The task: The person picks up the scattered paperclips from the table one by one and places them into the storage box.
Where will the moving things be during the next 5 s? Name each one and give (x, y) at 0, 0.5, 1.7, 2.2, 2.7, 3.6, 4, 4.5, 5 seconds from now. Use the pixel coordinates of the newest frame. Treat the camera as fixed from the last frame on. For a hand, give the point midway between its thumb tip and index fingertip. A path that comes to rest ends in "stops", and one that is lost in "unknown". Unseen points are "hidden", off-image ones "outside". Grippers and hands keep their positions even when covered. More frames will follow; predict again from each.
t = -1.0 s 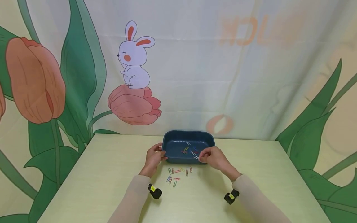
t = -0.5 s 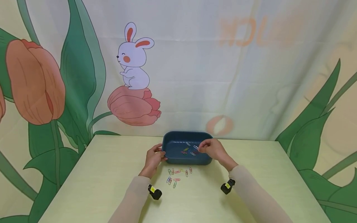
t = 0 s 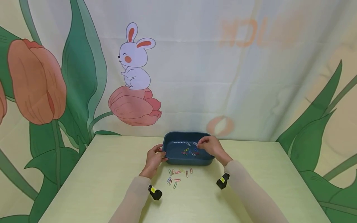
white paperclip: (195, 144) (194, 142) (189, 154) stops
right hand: (191, 141) (190, 140) (189, 141) (186, 145) (182, 153) (176, 171) (175, 173) (177, 174) (180, 174)

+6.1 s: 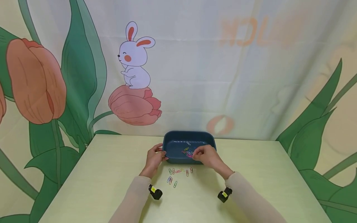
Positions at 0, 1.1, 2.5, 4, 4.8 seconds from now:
pink paperclip: (190, 155) (192, 143) (197, 152) stops
right hand: (187, 152) (188, 140) (189, 140) (186, 165) (187, 167)

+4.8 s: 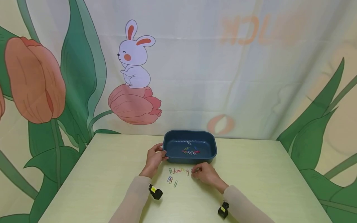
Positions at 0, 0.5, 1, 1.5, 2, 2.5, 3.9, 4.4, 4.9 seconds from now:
red paperclip: (192, 171) (192, 172) (193, 175) (196, 172) (196, 157) (196, 147) (194, 153) stops
right hand: (187, 167) (187, 166) (189, 169) (191, 164) (191, 152) (191, 143) (189, 140) (187, 149) (188, 157)

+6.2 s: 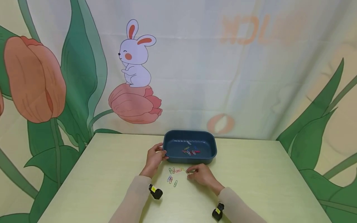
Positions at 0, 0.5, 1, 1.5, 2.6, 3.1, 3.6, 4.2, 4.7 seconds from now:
red paperclip: (188, 173) (188, 174) (188, 176) (189, 177) (189, 177) (188, 179) (190, 177) (194, 164) (197, 150)
right hand: (182, 167) (184, 168) (185, 170) (185, 170) (186, 170) (186, 171) (187, 170) (189, 159) (191, 147)

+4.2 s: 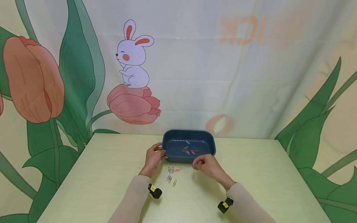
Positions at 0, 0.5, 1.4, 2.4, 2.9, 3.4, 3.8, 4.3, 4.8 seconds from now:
red paperclip: (192, 165) (195, 151) (196, 142) (193, 150) stops
right hand: (188, 160) (190, 148) (190, 138) (191, 133) (199, 134) (205, 137) stops

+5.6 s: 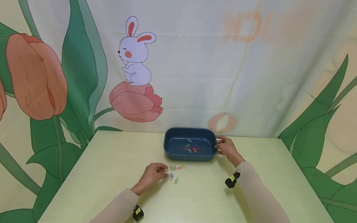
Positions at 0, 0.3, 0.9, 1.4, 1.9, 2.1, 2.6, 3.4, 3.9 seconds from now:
blue paperclip: (170, 176) (170, 176) (170, 176) (170, 177) (168, 170) (167, 162) (169, 147) (179, 134) (185, 142)
left hand: (166, 165) (167, 168) (165, 169) (165, 170) (163, 164) (163, 156) (164, 143) (173, 131) (176, 128)

